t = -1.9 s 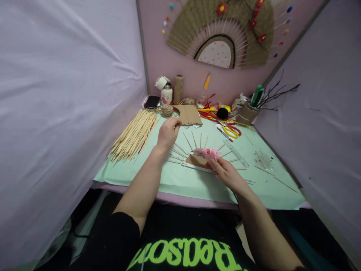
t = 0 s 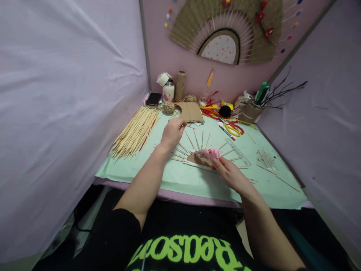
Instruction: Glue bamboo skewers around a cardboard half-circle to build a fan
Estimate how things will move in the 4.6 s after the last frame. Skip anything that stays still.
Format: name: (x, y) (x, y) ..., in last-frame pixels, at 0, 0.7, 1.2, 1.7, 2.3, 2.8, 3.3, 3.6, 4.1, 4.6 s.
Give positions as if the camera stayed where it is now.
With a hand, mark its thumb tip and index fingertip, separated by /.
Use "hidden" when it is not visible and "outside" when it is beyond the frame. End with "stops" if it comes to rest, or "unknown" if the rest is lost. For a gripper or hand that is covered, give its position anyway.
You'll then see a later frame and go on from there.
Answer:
pink hot glue gun: (212, 154) (255, 148) (266, 158) (268, 164) stops
bamboo skewer: (188, 126) (190, 141) (190, 144) (190, 144) (191, 144) (191, 144) (191, 144) (191, 144) hidden hidden
left hand: (182, 126)/(186, 127) (185, 135)/(188, 138) (184, 143)/(188, 146) stops
right hand: (211, 157)/(212, 167) (253, 153)/(255, 149) (262, 157)/(267, 153) (201, 159)/(199, 158) (199, 160)/(197, 157) (196, 158)/(194, 155) stops

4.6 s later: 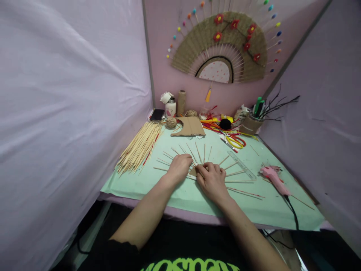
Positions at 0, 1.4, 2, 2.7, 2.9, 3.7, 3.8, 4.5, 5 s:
left hand: (191, 163)/(192, 166) (193, 164)/(194, 164) (192, 161)/(195, 159) (191, 160)/(197, 151) (192, 161)/(197, 151) (192, 162)/(198, 153) stops
right hand: (199, 172)/(196, 168) (201, 171)/(198, 168) (206, 170)/(201, 164) (202, 168)/(197, 165) (201, 168)/(197, 166) (198, 168)/(197, 169) stops

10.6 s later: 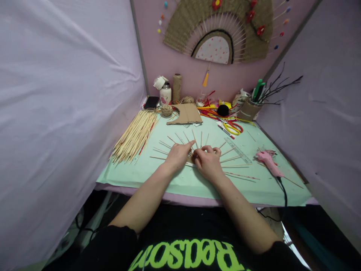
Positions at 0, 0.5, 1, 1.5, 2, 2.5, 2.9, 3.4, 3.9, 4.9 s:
right hand: (198, 157)/(194, 157) (198, 157)/(194, 157) (197, 157)/(194, 157) (198, 157)/(194, 156) (198, 157)/(194, 157) (198, 157)/(194, 157) (198, 157)/(194, 156) (198, 157)/(194, 157) (198, 157)/(194, 156) (205, 153)/(201, 148)

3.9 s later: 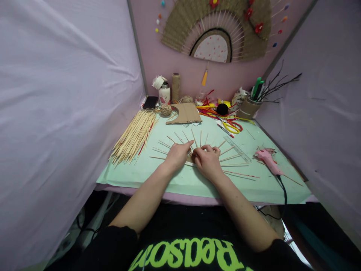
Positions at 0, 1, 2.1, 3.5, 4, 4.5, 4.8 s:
pink hot glue gun: (267, 160) (267, 160) (267, 156) (212, 154) stops
bamboo skewer: (185, 136) (185, 136) (195, 141) (185, 127) stops
left hand: (188, 150)/(193, 141) (186, 150)/(194, 140) (187, 137)/(193, 139) (179, 126)/(181, 128) stops
right hand: (198, 156)/(194, 156) (204, 152)/(201, 148) (263, 157)/(270, 162) (211, 154)/(210, 165) stops

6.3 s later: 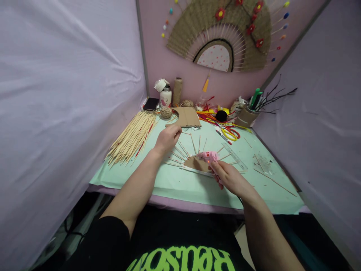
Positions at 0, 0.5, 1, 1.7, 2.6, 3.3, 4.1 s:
pink hot glue gun: (211, 159) (249, 151) (263, 163) (268, 170) stops
bamboo skewer: (186, 133) (188, 141) (194, 146) stops
left hand: (179, 132)/(181, 134) (183, 136)/(185, 140) (186, 145)/(189, 148) stops
right hand: (210, 160)/(213, 172) (248, 158)/(249, 159) (256, 162)/(258, 157) (199, 164)/(195, 161) (199, 164)/(195, 160) (199, 163)/(196, 158) (198, 161)/(194, 160)

